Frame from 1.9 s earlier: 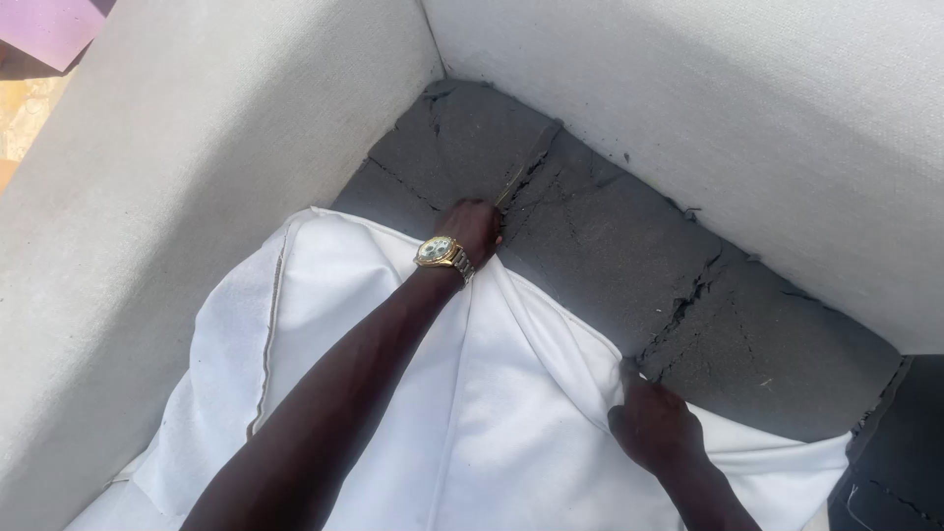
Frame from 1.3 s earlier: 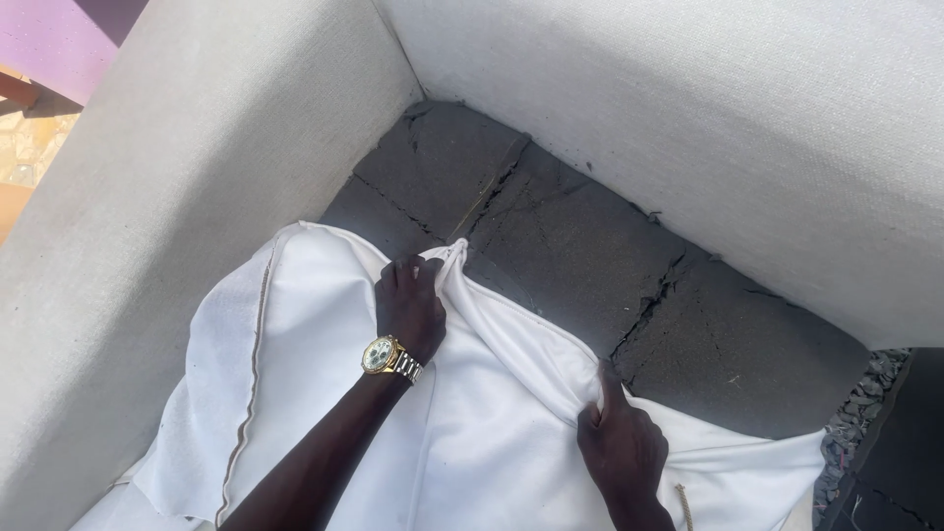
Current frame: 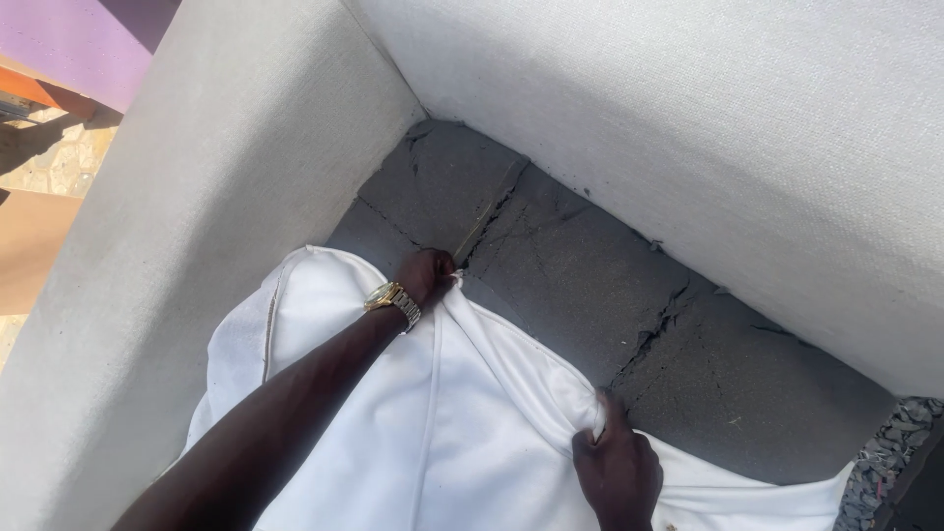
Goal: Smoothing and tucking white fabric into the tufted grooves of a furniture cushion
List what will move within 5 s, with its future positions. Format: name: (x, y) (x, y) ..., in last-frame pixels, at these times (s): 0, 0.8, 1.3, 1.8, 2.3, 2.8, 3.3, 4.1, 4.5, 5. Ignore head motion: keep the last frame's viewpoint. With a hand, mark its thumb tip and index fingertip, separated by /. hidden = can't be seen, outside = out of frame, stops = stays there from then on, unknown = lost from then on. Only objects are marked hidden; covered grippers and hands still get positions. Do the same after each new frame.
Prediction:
white tufted upholstery fabric cover: (435, 420) (429, 416) (438, 408) (427, 421) (439, 436) (424, 435) (429, 410) (436, 400) (443, 408) (418, 436)
left hand: (450, 279)/(449, 284) (445, 304)/(452, 301) (460, 266)/(464, 267) (455, 285)/(453, 286) (458, 270)/(461, 262) (579, 386)/(575, 372) (597, 373)/(594, 373) (596, 365)/(596, 367) (588, 357)/(589, 356) (585, 366)/(591, 366)
right hand: (590, 436)/(603, 394) (593, 432)/(604, 393) (589, 427)/(600, 392) (587, 430)/(596, 395) (588, 438)/(592, 395) (586, 456)/(595, 406) (587, 436)/(602, 426) (597, 454)/(587, 455) (556, 477)/(582, 428) outside

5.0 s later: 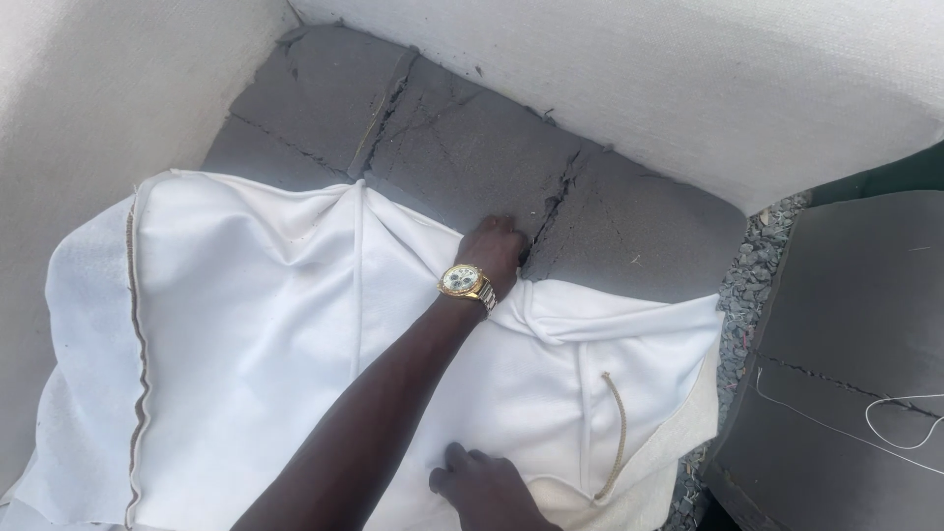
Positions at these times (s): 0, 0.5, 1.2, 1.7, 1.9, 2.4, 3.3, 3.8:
white tufted upholstery fabric cover: (347, 361) (445, 300) (463, 240) (427, 216) (416, 218) (431, 250) (391, 283) (285, 427)
left hand: (506, 257)/(512, 257) (377, 423)/(371, 403) (387, 179)/(358, 200) (367, 99)/(346, 111) (363, 101)/(344, 106) (361, 170)/(348, 162) (372, 118)/(360, 88) (294, 511)/(290, 484)
right hand: (468, 497)/(446, 486) outside (583, 184)/(623, 122) (594, 168)/(641, 176) (593, 165)/(607, 167) (622, 228)/(643, 209) (437, 345)/(429, 333) (440, 383)/(429, 370)

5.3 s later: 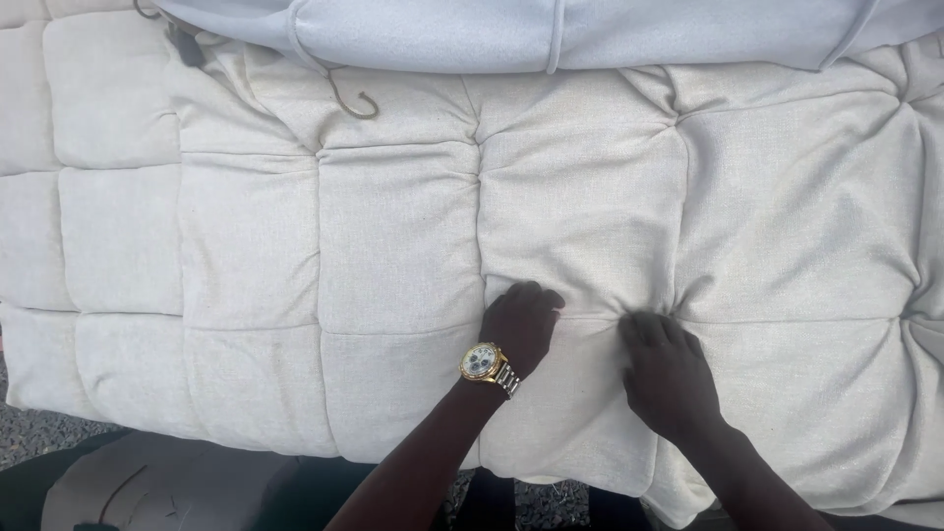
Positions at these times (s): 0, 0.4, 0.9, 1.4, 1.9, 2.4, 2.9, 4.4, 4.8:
white tufted upholstery fabric cover: (494, 221) (537, 238) (538, 239) (536, 240) (502, 243) (482, 250) (480, 246) (465, 244) (465, 247)
left hand: (555, 319)/(558, 306) (583, 299)/(588, 282) (586, 298)/(593, 280) (548, 354)/(552, 324) (513, 346)/(525, 310) (476, 316)/(473, 315) (513, 300)/(520, 289) (512, 310)/(499, 292) (497, 282)/(492, 285)
right hand: (633, 372)/(624, 327) (619, 367)/(607, 325) (612, 357)/(597, 317) (648, 354)/(644, 319) (569, 355)/(574, 321) (490, 345)/(470, 320) (523, 370)/(511, 336) (531, 311)/(532, 298) (535, 248)/(548, 259)

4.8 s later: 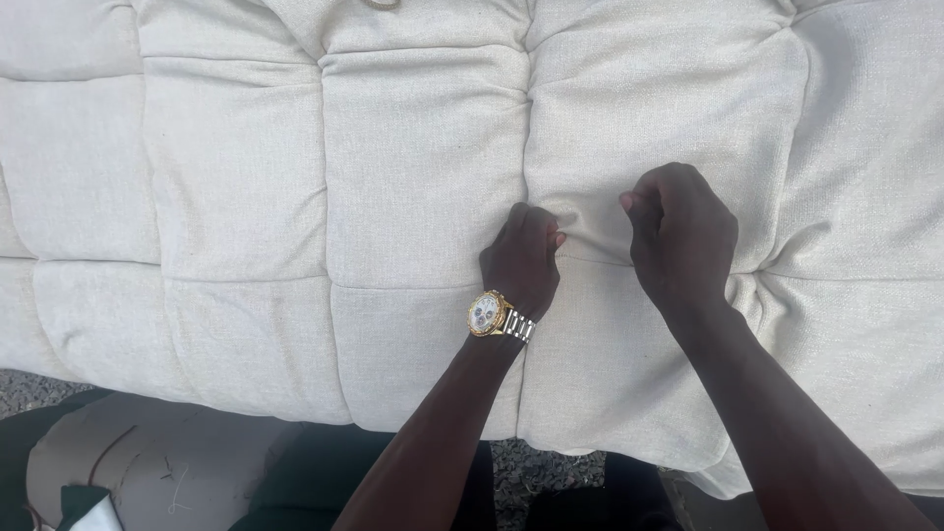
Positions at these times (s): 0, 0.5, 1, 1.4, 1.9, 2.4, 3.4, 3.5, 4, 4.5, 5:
white tufted upholstery fabric cover: (524, 184) (519, 185) (519, 173) (534, 177) (530, 170) (528, 163) (490, 161) (495, 166) (474, 160) (422, 177) (396, 189)
left hand: (559, 231)/(551, 235) (555, 301)/(572, 274) (574, 315)/(569, 281) (581, 320)/(575, 288) (534, 330)/(544, 282) (542, 318)/(550, 276) (527, 355)/(522, 291) (539, 350)/(523, 290) (538, 343)/(535, 331) (415, 302)/(405, 261) (409, 280)/(396, 279)
right hand: (626, 184)/(642, 198) (588, 323)/(593, 272) (584, 316)/(578, 278) (599, 320)/(585, 290) (563, 303)/(553, 284) (748, 335)/(740, 279) (568, 338)/(538, 295) (557, 323)/(527, 287) (545, 309)/(523, 267) (453, 308)/(454, 272) (438, 277)/(450, 277)

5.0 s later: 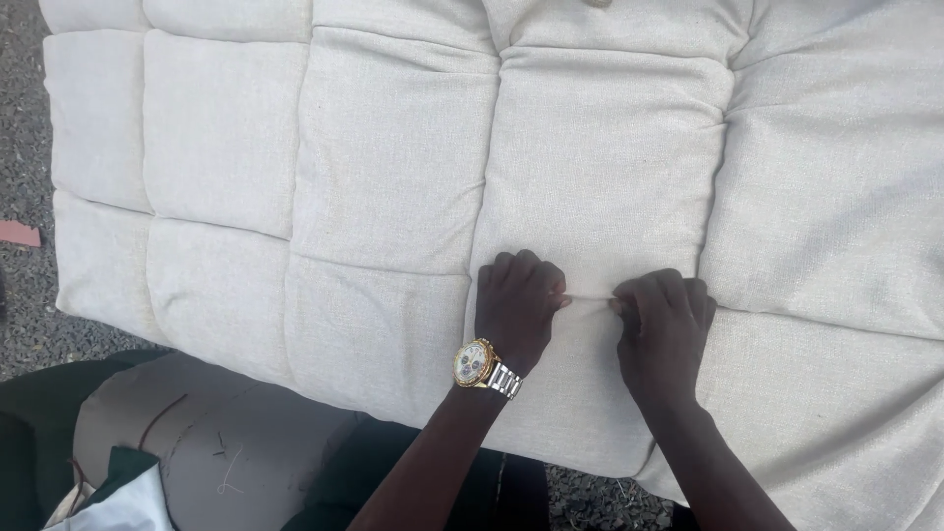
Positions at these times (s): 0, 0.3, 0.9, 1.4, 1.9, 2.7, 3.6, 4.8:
white tufted upholstery fabric cover: (575, 199) (581, 186) (576, 184) (561, 180) (538, 169) (495, 184) (437, 187) (389, 171)
left hand: (572, 296)/(555, 293) (547, 341)/(578, 311) (584, 331)/(585, 322) (505, 295)/(503, 275) (494, 261)/(482, 278) (472, 321)/(469, 281) (373, 305)/(353, 261) (297, 257)/(265, 262)
right hand: (612, 297)/(622, 299) (628, 354)/(621, 308) (641, 356)/(610, 312) (639, 357)/(632, 313) (606, 398)/(607, 330) (489, 354)/(470, 296) (387, 333)/(370, 278) (385, 278)/(365, 252)

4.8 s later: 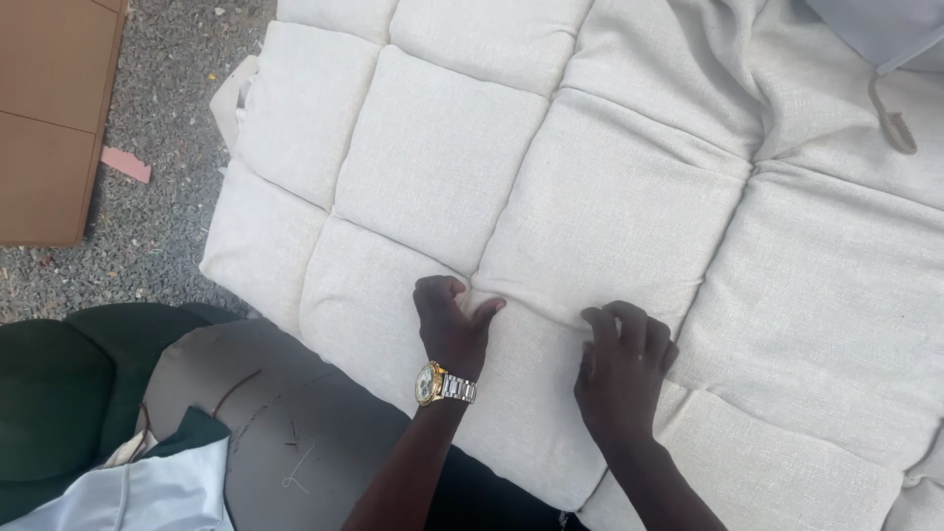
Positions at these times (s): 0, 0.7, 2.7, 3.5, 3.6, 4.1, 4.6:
white tufted upholstery fabric cover: (634, 243) (593, 228) (596, 234) (600, 253) (600, 260) (625, 268) (617, 245)
left hand: (508, 301)/(460, 290) (501, 306)/(493, 300) (550, 323)/(538, 318) (442, 402)/(426, 404) (435, 400)/(422, 409) (450, 396)/(423, 402) (449, 387)/(421, 390)
right hand: (592, 346)/(587, 317) (515, 326)/(517, 302) unknown

